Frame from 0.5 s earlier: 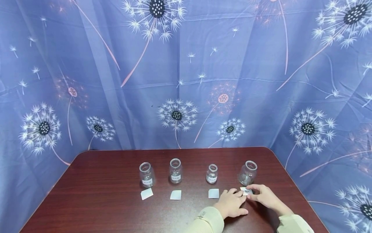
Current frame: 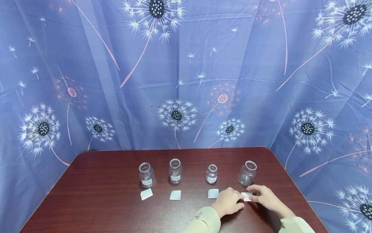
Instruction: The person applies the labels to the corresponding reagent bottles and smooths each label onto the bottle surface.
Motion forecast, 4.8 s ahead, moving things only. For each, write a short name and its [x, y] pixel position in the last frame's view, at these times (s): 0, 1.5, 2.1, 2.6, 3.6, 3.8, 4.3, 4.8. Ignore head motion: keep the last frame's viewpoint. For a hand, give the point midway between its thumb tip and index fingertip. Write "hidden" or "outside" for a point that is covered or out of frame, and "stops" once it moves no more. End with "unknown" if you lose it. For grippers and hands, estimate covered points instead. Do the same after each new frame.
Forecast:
white printed adhesive label: [247, 196] [247, 198] [248, 200] [244, 192] [241, 188] [242, 190] stops
left hand: [246, 203] [246, 198] [246, 197] [243, 190] [240, 188] [240, 189] [242, 191] [243, 191]
right hand: [249, 194] [252, 199] [253, 198] [251, 193] [247, 186] stops

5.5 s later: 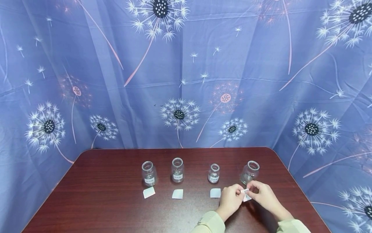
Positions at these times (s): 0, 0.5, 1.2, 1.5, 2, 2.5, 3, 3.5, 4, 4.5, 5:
white printed adhesive label: [246, 195] [247, 194] [245, 195] [245, 194] [245, 195] [244, 192] [243, 188] [246, 193] [249, 190] [254, 188] [252, 190]
white label backing paper: hidden hidden hidden hidden hidden hidden hidden hidden [243, 191] [246, 197] [247, 199]
right hand: [250, 192] [249, 189] [248, 190] [247, 190] [249, 192] [249, 191] [250, 190] [250, 190] [253, 187] stops

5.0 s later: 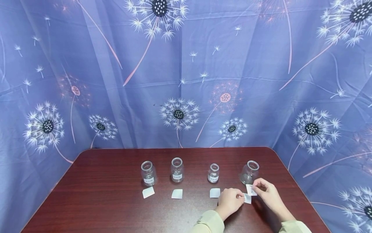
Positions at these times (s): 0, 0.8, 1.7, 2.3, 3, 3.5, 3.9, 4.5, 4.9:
white printed adhesive label: [252, 190] [245, 193] [246, 191] [253, 185] [251, 181] stops
left hand: [246, 196] [243, 192] [244, 191] [252, 193] [251, 190] [251, 189] [250, 188] [246, 179] [248, 177]
right hand: [256, 187] [248, 193] [252, 189] [259, 185] [258, 181] [258, 181] [259, 181] [258, 177] [254, 173]

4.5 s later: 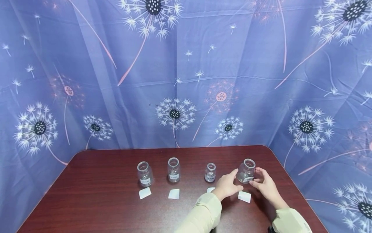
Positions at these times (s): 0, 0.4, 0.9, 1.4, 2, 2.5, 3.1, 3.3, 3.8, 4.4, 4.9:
white printed adhesive label: [247, 179] [247, 179] [245, 183] [245, 185] [245, 186] [243, 186] stops
clear glass reagent bottle: [246, 171] [246, 171] [245, 175] [245, 177] stops
right hand: [255, 175] [251, 172] [249, 175] stops

